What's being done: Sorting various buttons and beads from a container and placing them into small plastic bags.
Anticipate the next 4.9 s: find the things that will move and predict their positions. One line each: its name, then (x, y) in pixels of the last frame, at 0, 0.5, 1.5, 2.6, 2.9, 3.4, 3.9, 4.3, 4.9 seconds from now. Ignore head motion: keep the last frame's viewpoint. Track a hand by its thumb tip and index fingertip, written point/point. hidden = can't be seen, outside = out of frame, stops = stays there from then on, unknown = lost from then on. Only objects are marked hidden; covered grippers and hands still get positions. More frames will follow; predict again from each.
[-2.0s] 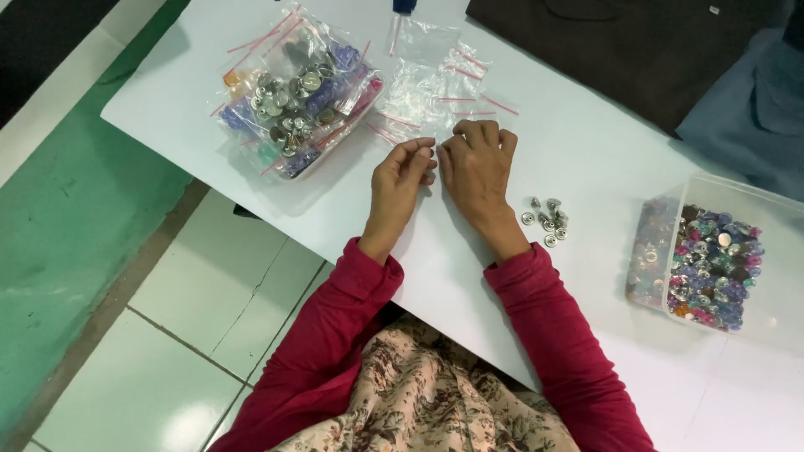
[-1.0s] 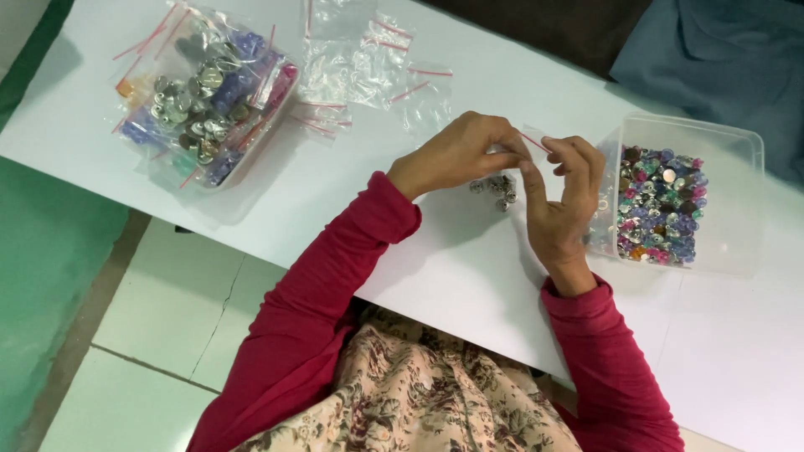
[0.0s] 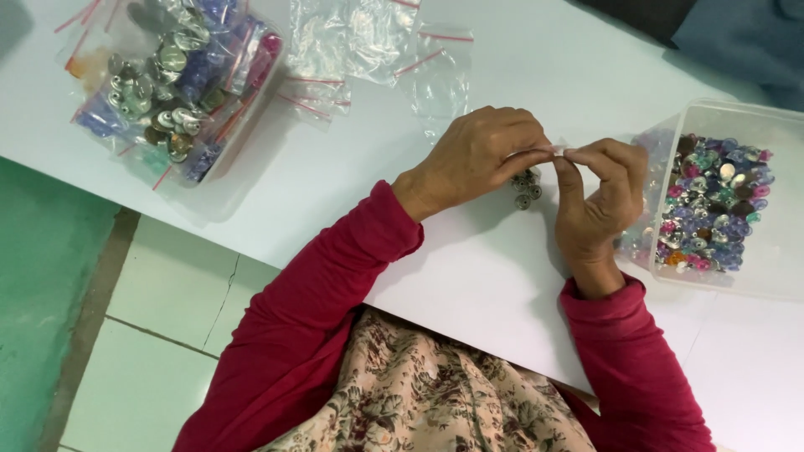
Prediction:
small clear zip bag with red seal: (550, 153) (533, 160) (531, 160) (527, 151) (530, 139) (525, 149) (504, 132) (508, 136) (517, 127)
left hand: (551, 153)/(542, 152) (538, 151)/(534, 154) (542, 155)/(526, 152) (555, 192)/(576, 116) (544, 170)/(565, 112) (550, 196)/(567, 141) (528, 168)/(526, 120) (530, 172)/(540, 123) (537, 165)/(551, 115)
right hand: (563, 151)/(574, 152) (552, 161)/(568, 160) (552, 163)/(565, 163) (562, 175)/(555, 173) (570, 172)/(558, 150) (575, 164)/(549, 171) (527, 160)/(535, 136) (533, 161)/(533, 166) (580, 145)/(572, 134)

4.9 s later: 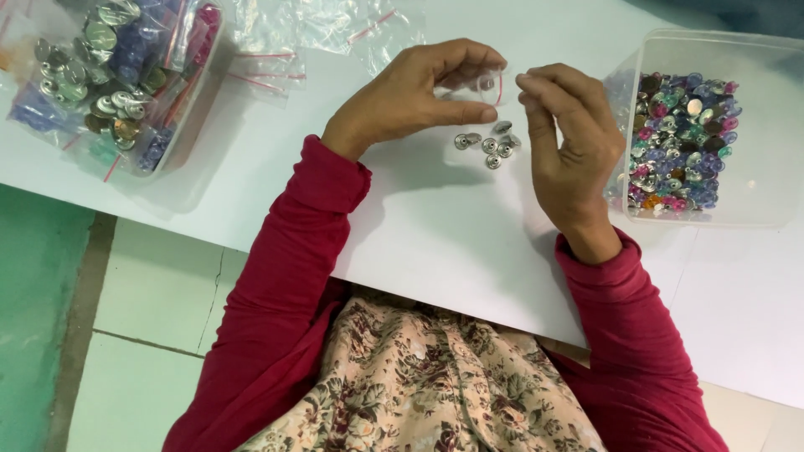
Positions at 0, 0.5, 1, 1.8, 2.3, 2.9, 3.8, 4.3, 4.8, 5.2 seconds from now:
small clear zip bag with red seal: (475, 85) (466, 72) (468, 91) (454, 36) (467, 83) (484, 67) (482, 104) (478, 41) (479, 86) (480, 88)
silver button: (472, 138) (488, 125) (505, 111) hidden hidden hidden hidden hidden hidden hidden
silver button: (501, 127) (501, 127) (501, 127) (499, 104) (497, 92) hidden hidden hidden hidden hidden
left hand: (493, 117)/(504, 65) (490, 99)/(494, 53) (489, 123)/(495, 81) (480, 52)/(473, 31) (488, 112)/(494, 69) (502, 99)/(508, 31) (497, 138)/(508, 90) (492, 75)/(494, 13) (498, 118)/(508, 65) (498, 117)/(507, 70)
right hand: (534, 92)/(523, 80) (466, 149)/(458, 138) (514, 107)/(508, 102) (494, 125)/(491, 92) (503, 101)/(497, 91) (550, 89)/(535, 86) (546, 118)/(528, 115) (513, 138)/(510, 121) (500, 153)/(484, 159) (501, 146)/(488, 149)

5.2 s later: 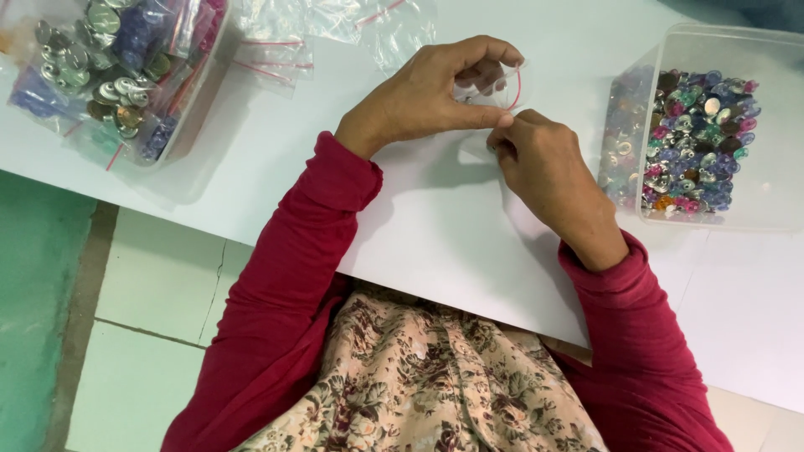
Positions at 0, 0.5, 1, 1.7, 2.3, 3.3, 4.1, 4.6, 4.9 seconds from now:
small clear zip bag with red seal: (490, 85) (488, 86) (487, 86) (499, 109) (520, 116) (535, 78) (536, 77) (533, 74) (528, 77)
left hand: (507, 115)/(518, 67) (508, 119)/(518, 70) (503, 117)/(515, 69) (510, 127)/(537, 84) (476, 22)/(516, 24) (514, 83)/(515, 87) (524, 126)/(523, 116) (523, 101)/(523, 97) (520, 90)/(511, 110)
right hand: (509, 144)/(496, 148) (527, 132)/(513, 125) (503, 147)/(500, 146) (536, 126)/(520, 104) (531, 106)/(546, 108) (529, 91)/(525, 86) (526, 90)/(545, 104) (539, 85)/(549, 62) (525, 95)/(532, 88)

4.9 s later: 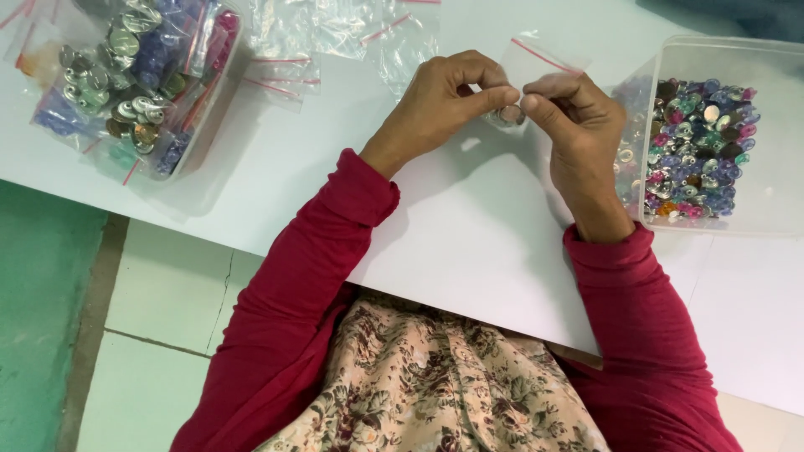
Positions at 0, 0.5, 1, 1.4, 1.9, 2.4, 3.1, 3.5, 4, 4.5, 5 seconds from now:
small clear zip bag with red seal: (528, 82) (524, 80) (514, 95) (520, 101) (510, 110) (506, 103) (509, 113) (506, 125) (442, 137) (220, 103) (83, 41)
left hand: (519, 94)/(511, 114) (513, 103)/(517, 99) (506, 114)/(507, 110) (517, 126)/(515, 131) (515, 95)/(514, 86) (500, 75)/(496, 76) (501, 85)/(495, 89) (505, 93)/(504, 91) (410, 102)/(407, 104) (145, 107)/(142, 125) (96, 88)/(102, 105)
right hand: (525, 99)/(531, 93) (520, 101)/(523, 97) (527, 97)/(530, 89) (529, 96)/(534, 91) (526, 101)/(531, 88) (547, 86)/(547, 84) (490, 122)/(493, 130) (468, 139)/(473, 131) (444, 148)/(436, 143) (260, 109)/(251, 55) outside

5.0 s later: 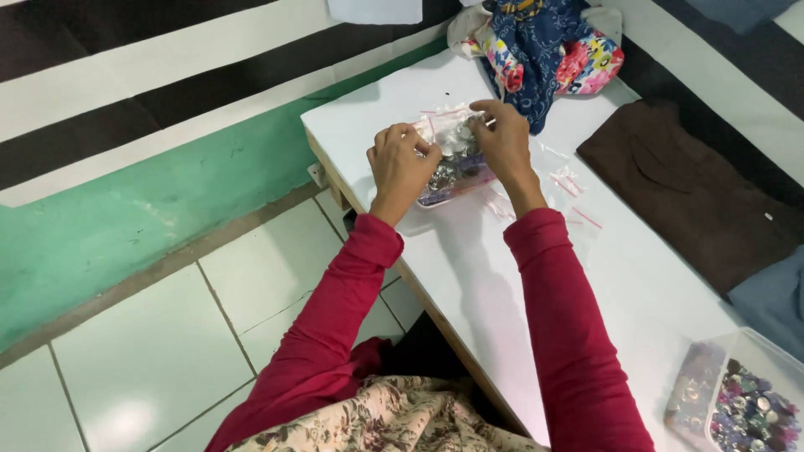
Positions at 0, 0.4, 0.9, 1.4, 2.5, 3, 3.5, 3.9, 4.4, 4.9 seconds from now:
small clear zip bag with red seal: (450, 133) (457, 137) (471, 133) stops
left hand: (435, 151)/(427, 158) (440, 154)/(426, 138) (603, 204)/(609, 192) (701, 402)/(725, 376) (664, 394)/(679, 386) (687, 387)/(695, 382) (730, 395)/(786, 401) (764, 376)/(785, 394) (682, 350)/(692, 372) (749, 375)/(801, 396)
right hand: (474, 121)/(473, 105) (488, 128)/(484, 118) (660, 235)/(659, 219) (786, 417)/(796, 386) outside/(782, 416) (732, 440)/(738, 402) (765, 446)/(737, 418) outside/(750, 425) (751, 424)/(726, 393) (773, 401)/(764, 388)

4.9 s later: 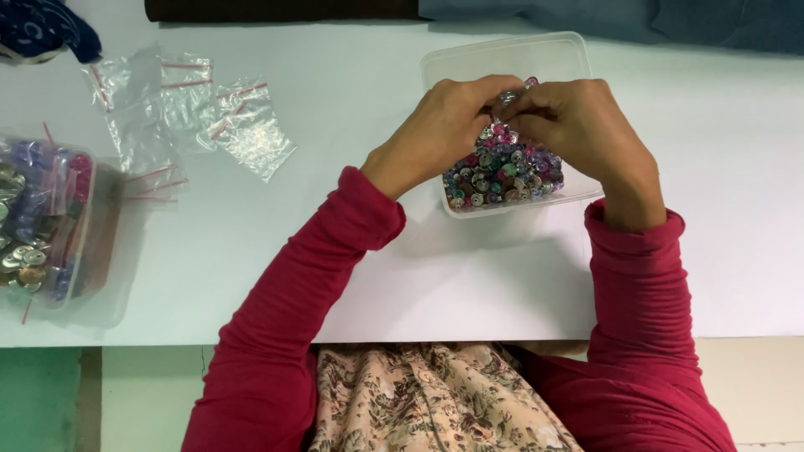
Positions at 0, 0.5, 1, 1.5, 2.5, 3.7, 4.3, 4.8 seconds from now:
dark brown button: hidden (390, 196) (345, 195) (339, 194) (327, 191) stops
dark brown button: hidden (415, 192) (360, 207) (359, 204) stops
dark brown button: hidden hidden hidden hidden hidden (327, 219) (342, 212) (355, 206)
left hand: (480, 118)/(526, 94) (377, 209)/(373, 153) (333, 215)/(336, 178) (383, 172)/(399, 154) (452, 145)/(474, 159) (320, 226)/(325, 205) (316, 208)/(319, 194) (474, 162)/(488, 147)
right hand: (513, 122)/(500, 117) (408, 211)/(395, 202) (353, 218)/(335, 212) (456, 191)/(440, 182) (523, 162)/(506, 171) (370, 229)/(348, 222) (357, 223)/(334, 212) (562, 113)/(545, 96)

